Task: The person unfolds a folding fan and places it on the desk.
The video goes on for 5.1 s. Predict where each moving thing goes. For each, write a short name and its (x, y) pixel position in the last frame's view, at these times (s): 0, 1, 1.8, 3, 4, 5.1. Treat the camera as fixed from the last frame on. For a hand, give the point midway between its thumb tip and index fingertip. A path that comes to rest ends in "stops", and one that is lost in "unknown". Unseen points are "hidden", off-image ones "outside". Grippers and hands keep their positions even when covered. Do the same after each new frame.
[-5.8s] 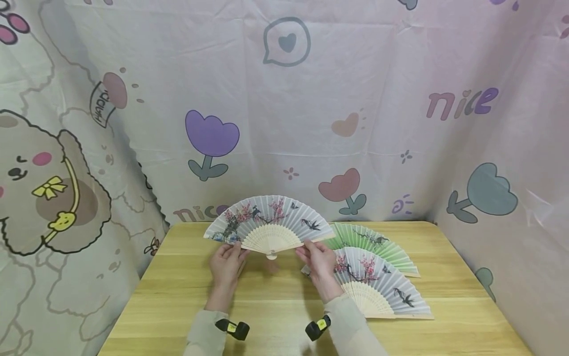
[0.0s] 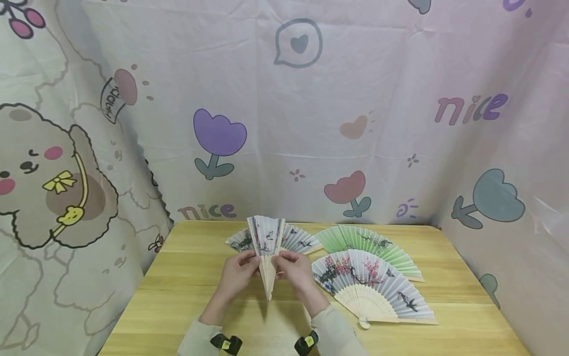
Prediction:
pale folding fan with red blossoms: (267, 252) (269, 242) (269, 236) (272, 232) (271, 231) (266, 258)
left hand: (254, 260) (248, 255) (244, 253) (242, 253) (237, 255) (232, 284)
right hand: (267, 259) (281, 250) (287, 246) (295, 246) (297, 251) (289, 278)

